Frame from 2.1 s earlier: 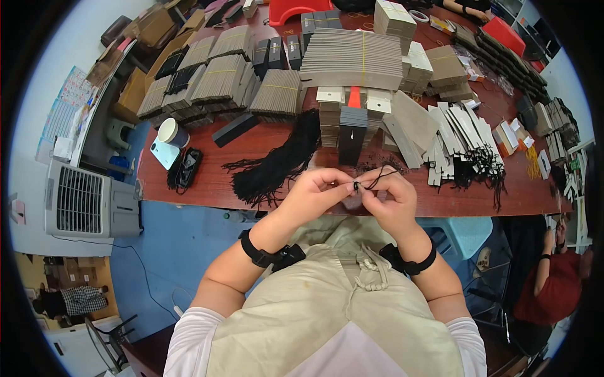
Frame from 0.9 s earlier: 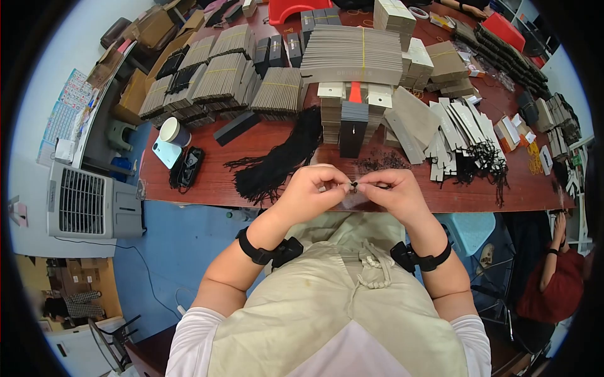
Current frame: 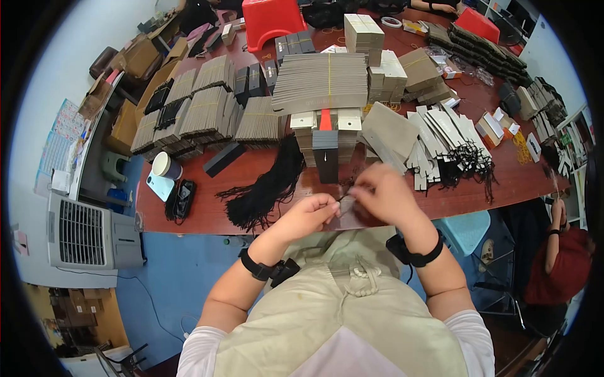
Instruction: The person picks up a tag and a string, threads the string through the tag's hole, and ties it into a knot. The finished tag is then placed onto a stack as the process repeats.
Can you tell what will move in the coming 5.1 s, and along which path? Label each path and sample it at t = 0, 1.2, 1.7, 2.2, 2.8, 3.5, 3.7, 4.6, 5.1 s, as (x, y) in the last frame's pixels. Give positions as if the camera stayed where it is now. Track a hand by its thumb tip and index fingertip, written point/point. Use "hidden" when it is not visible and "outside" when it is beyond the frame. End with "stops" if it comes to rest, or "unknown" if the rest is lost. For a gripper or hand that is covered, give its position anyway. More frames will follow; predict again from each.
black string loop: (343, 195) (322, 202) (321, 198) (315, 195) (326, 161) (313, 168) (316, 168) (318, 174) (318, 174)
grey cardboard hang tag: (383, 151) (371, 144) (368, 141) (330, 182) (328, 160) (338, 162) (329, 165) (339, 169) (340, 171)
left hand: (337, 208)/(339, 214) (317, 207)/(322, 214) (316, 205)/(320, 213) (312, 198)/(315, 203) (314, 172)/(321, 174) (306, 178)/(310, 181) (304, 180)/(309, 183) (305, 188)/(308, 190) (306, 187)/(308, 186)
right hand: (360, 189)/(365, 182) (382, 148)/(370, 132) (382, 144)/(371, 130) (344, 174)/(346, 166) (330, 163)/(347, 148) (334, 166)/(347, 152) (321, 162)/(340, 142) (344, 176)/(351, 161) (342, 180)/(352, 167)

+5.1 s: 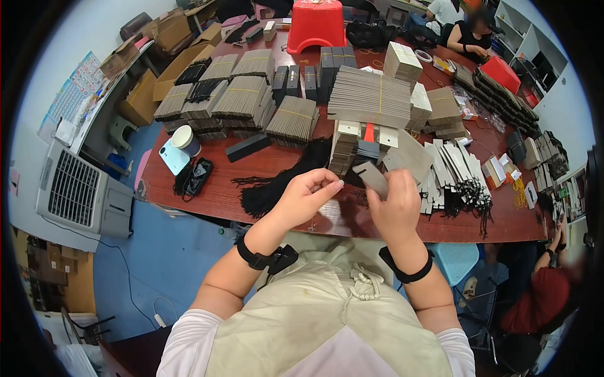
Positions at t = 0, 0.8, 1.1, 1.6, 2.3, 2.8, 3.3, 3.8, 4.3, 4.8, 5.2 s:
black string loop: (351, 177) (345, 189) (338, 187) (382, 193) (366, 198) (352, 201) (353, 202) (370, 216) (473, 189) hidden hidden
grey cardboard hang tag: (372, 178) (354, 201) (336, 184) (361, 221) (348, 211) (336, 207) (344, 201) (362, 214) (463, 162) hidden hidden
black string loop: hidden hidden hidden hidden hidden hidden hidden hidden (306, 190) (309, 193) (339, 202)
left hand: (338, 186)/(339, 186) (327, 197)/(330, 198) (323, 195)/(321, 192) (333, 210)/(351, 208) (352, 229)/(361, 199) (342, 219)/(347, 197) (345, 216)/(351, 194) (359, 225)/(365, 205) (310, 193)/(308, 185) (311, 197)/(305, 194) (336, 193)/(336, 187)
right hand: (372, 187)/(385, 177) (366, 173)/(366, 177) (384, 172)/(384, 174) (387, 195)/(371, 176) (364, 194)/(353, 192) (362, 201)/(363, 207) (357, 215)/(367, 221) (377, 226)/(386, 225) (472, 182)/(472, 177) (409, 199)/(411, 194) (336, 217)/(343, 201)

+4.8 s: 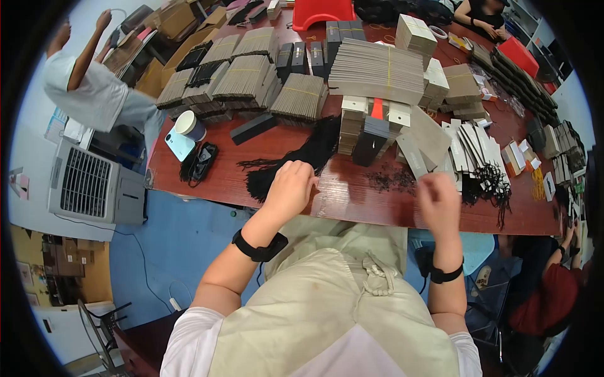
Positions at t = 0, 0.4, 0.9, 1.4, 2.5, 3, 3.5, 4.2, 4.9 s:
black string loop: (315, 176) (346, 187) (333, 199) (362, 185) (357, 195) (357, 192) (360, 191) stops
left hand: (317, 180)/(311, 178) (343, 177)/(344, 170) (326, 169)/(327, 152) (341, 207)/(360, 195) (353, 185)/(360, 180) (353, 189)/(358, 187) (354, 187)/(358, 188) (356, 188)/(359, 190) (352, 185)/(359, 186)
right hand: (424, 185)/(426, 180) (344, 204)/(351, 186) (362, 220)/(353, 214) (371, 184)/(357, 182) (353, 203)/(355, 208) (354, 202)/(354, 198) (367, 191)/(363, 185) (373, 186)/(369, 183) (369, 191)/(363, 186)

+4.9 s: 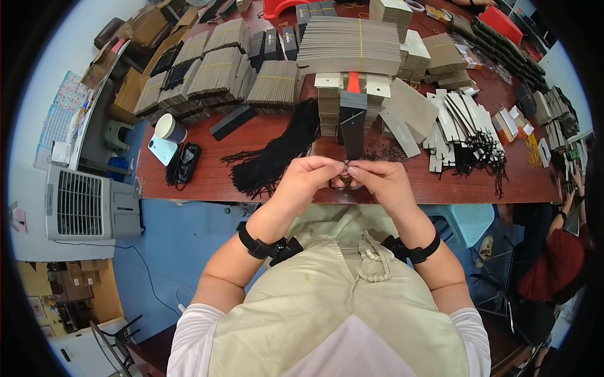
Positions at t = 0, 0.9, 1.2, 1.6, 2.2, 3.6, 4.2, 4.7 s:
black string loop: (346, 169) (354, 171) (358, 172) (352, 166) (352, 164) (357, 168) (358, 167) (354, 179)
small black safety pin: hidden hidden (383, 167) (380, 161) (361, 169) (362, 168) (359, 165) (362, 172)
left hand: (336, 166)/(344, 166) (343, 177)/(346, 176) (346, 179)/(349, 178) (342, 174)/(345, 173) (344, 167)/(346, 164) (348, 172)/(352, 169) (352, 173)/(356, 172) (344, 178)/(343, 181)
right hand: (355, 171)/(348, 165) (397, 157)/(405, 157) (385, 169)/(388, 164) (385, 161)/(385, 157) (375, 171)/(374, 165) (362, 170)/(381, 163) (361, 170)/(357, 162) (367, 173)/(366, 168)

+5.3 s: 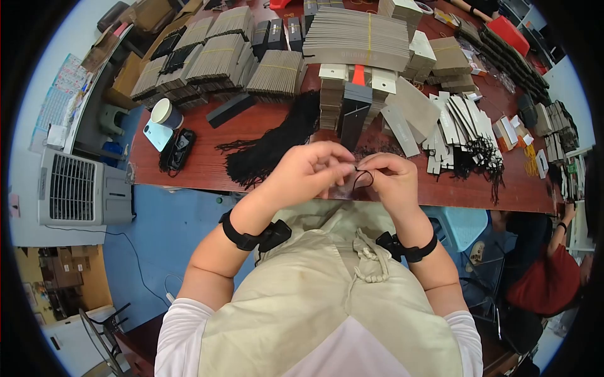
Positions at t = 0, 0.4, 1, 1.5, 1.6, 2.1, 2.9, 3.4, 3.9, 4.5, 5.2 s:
black string loop: (362, 179) (361, 180) (374, 182) (378, 182) (365, 178) (375, 195) (355, 172) (352, 174) (357, 175) (349, 187) (350, 188)
grey cardboard hang tag: (400, 131) (400, 131) (400, 131) (400, 131) (400, 131) (400, 131) (400, 131) (400, 131) (400, 131) (400, 131) (398, 116)
left hand: (344, 169)/(348, 163) (350, 172)/(352, 167) (346, 166)/(349, 160) (346, 177)/(347, 169) (348, 179)/(349, 169) (349, 171)/(354, 170) (340, 176)/(345, 170) (339, 178)/(342, 176) (344, 179)/(347, 179) (351, 188)/(345, 188) (339, 180)/(339, 184)
right hand: (364, 171)/(361, 168) (361, 173)/(359, 170) (362, 166)/(364, 161) (361, 168)/(367, 165) (362, 170)/(368, 167) (363, 173)/(367, 170) (396, 160)/(400, 149) (361, 176)/(361, 171) (360, 177)/(357, 175) (361, 193)/(358, 187) (408, 126)/(414, 120)

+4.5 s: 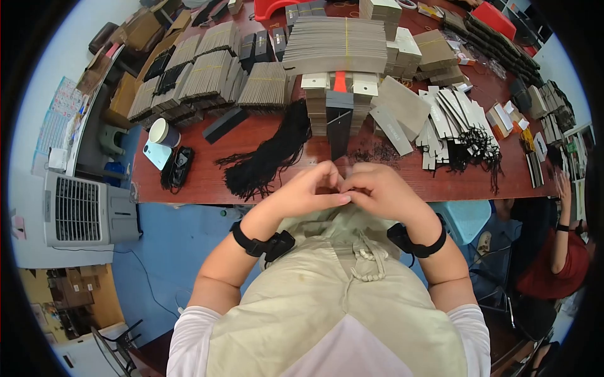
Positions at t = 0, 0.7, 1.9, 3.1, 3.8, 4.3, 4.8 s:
black string loop: (342, 191) (343, 192) (338, 123) (320, 138) (324, 143) (335, 147) (365, 153)
grey cardboard hang tag: (391, 130) (386, 116) (336, 130) (346, 128) (309, 159) (310, 155) (329, 168)
left hand: (344, 192)/(338, 192) (332, 186)/(332, 190) (316, 136)/(316, 133) (306, 150)/(306, 146) (312, 166)/(314, 164) (303, 163)/(304, 157) (302, 174)/(307, 163)
right hand: (354, 197)/(351, 191) (397, 125)/(402, 118) (343, 134)/(353, 130) (357, 144)/(370, 142) (334, 135)/(330, 133) (381, 131)/(375, 129) (383, 150)/(362, 123)

